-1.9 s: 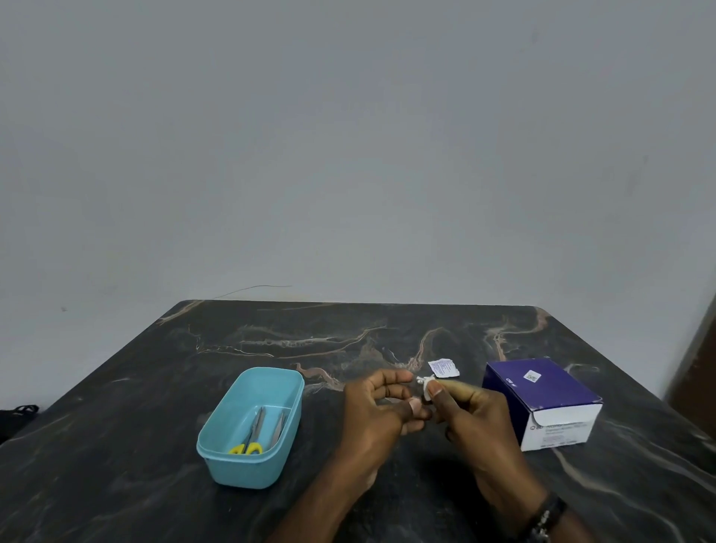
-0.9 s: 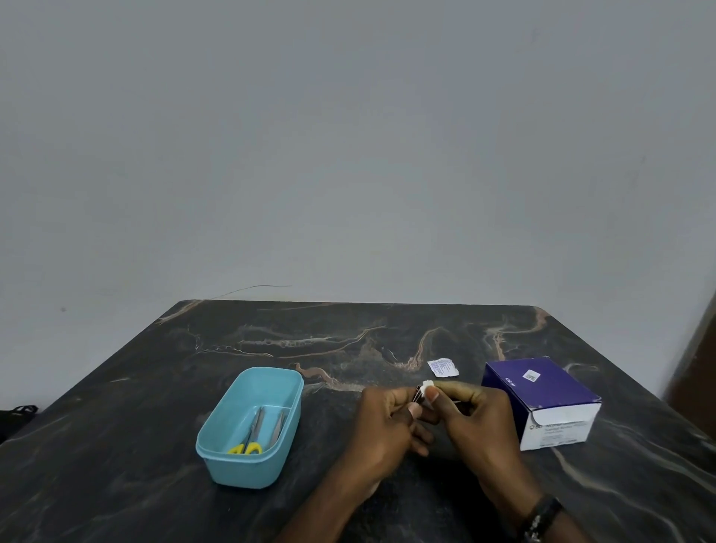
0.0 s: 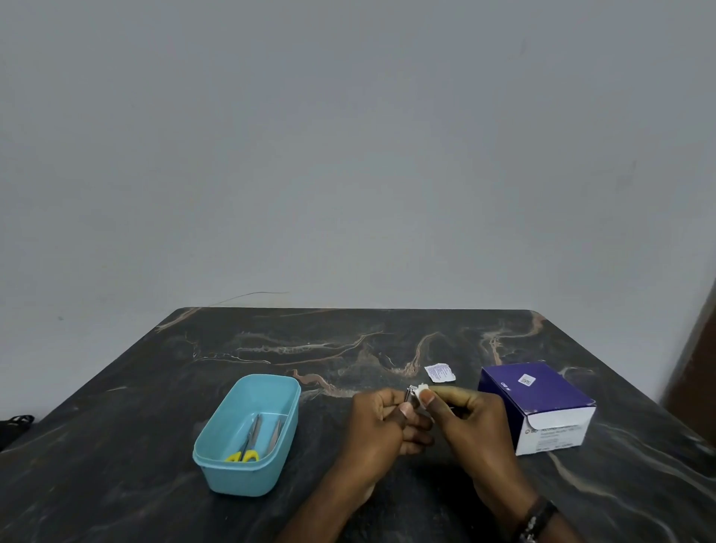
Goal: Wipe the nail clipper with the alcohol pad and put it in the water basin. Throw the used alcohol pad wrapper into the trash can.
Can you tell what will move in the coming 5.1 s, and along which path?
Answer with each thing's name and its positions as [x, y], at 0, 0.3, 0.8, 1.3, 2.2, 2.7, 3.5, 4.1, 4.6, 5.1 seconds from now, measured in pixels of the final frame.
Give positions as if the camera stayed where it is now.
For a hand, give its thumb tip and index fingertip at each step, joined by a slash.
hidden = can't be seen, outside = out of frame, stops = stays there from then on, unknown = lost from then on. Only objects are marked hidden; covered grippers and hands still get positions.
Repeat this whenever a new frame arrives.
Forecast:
metal nail clipper: [411, 397] [408, 379] [275, 353] [270, 430] [264, 431] stops
small white alcohol pad: [421, 391] [425, 386] [419, 388] [421, 388] hidden hidden [419, 405] [422, 400] [421, 403] hidden
white printed alcohol pad wrapper: [440, 373] [440, 373] [440, 373] [440, 373] [440, 373] [440, 369] [400, 386] [411, 388] [422, 393] [423, 400]
left hand: [411, 403]/[426, 406] [406, 387]/[413, 397] [285, 351]/[268, 351] [277, 421]/[246, 427] [436, 360]/[430, 348] [435, 369]/[430, 365] [397, 396]/[398, 367] [405, 396]/[412, 365] [416, 400]/[424, 397] [421, 404]/[422, 400]
right hand: [422, 393]/[416, 391] [427, 392]/[421, 389] [421, 392]/[416, 391] [423, 393]/[419, 385] [412, 434]/[417, 419] [415, 427]/[407, 397] [424, 404]/[414, 398] [426, 403]/[420, 388] [427, 406]/[423, 398] [427, 406]/[425, 402]

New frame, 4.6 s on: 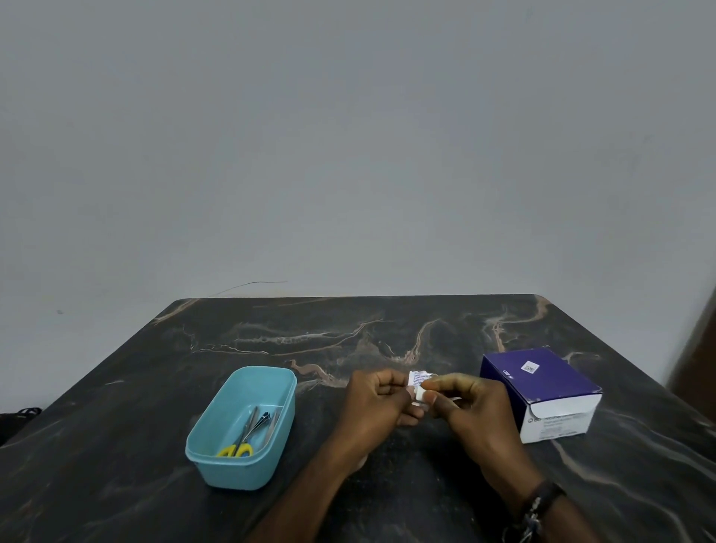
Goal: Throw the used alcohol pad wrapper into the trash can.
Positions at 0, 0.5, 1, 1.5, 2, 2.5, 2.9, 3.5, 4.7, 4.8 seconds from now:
left hand: [415, 390]/[423, 387] [420, 394]/[422, 390] [419, 389]/[421, 383] [413, 385]/[422, 379] [414, 385]/[410, 355] [419, 390]/[424, 379] [419, 388]/[424, 378] [414, 380]/[417, 367] [420, 398]/[422, 392] [421, 397]/[424, 396]

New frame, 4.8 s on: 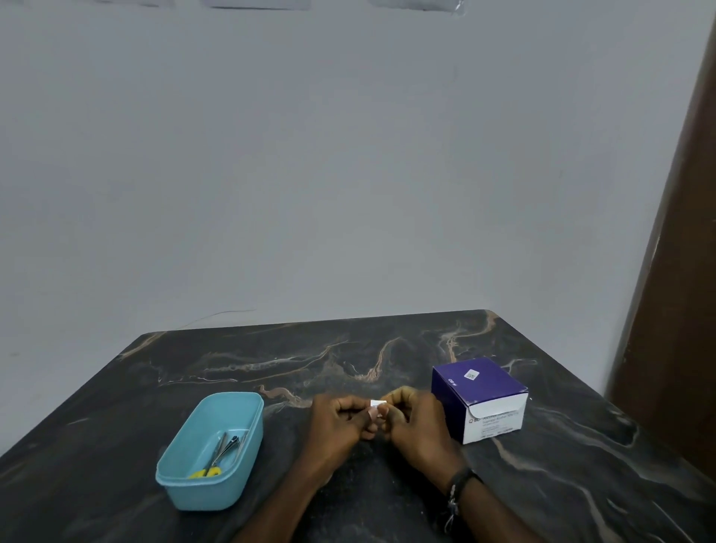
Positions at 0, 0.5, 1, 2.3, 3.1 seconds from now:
white printed alcohol pad wrapper: [377, 408] [376, 391] [411, 399] outside outside
left hand: [378, 408]/[380, 407] [377, 399]/[375, 395] [408, 408]/[407, 400] outside outside
right hand: [382, 407]/[380, 411] [384, 393]/[378, 394] [416, 399]/[418, 406] outside outside

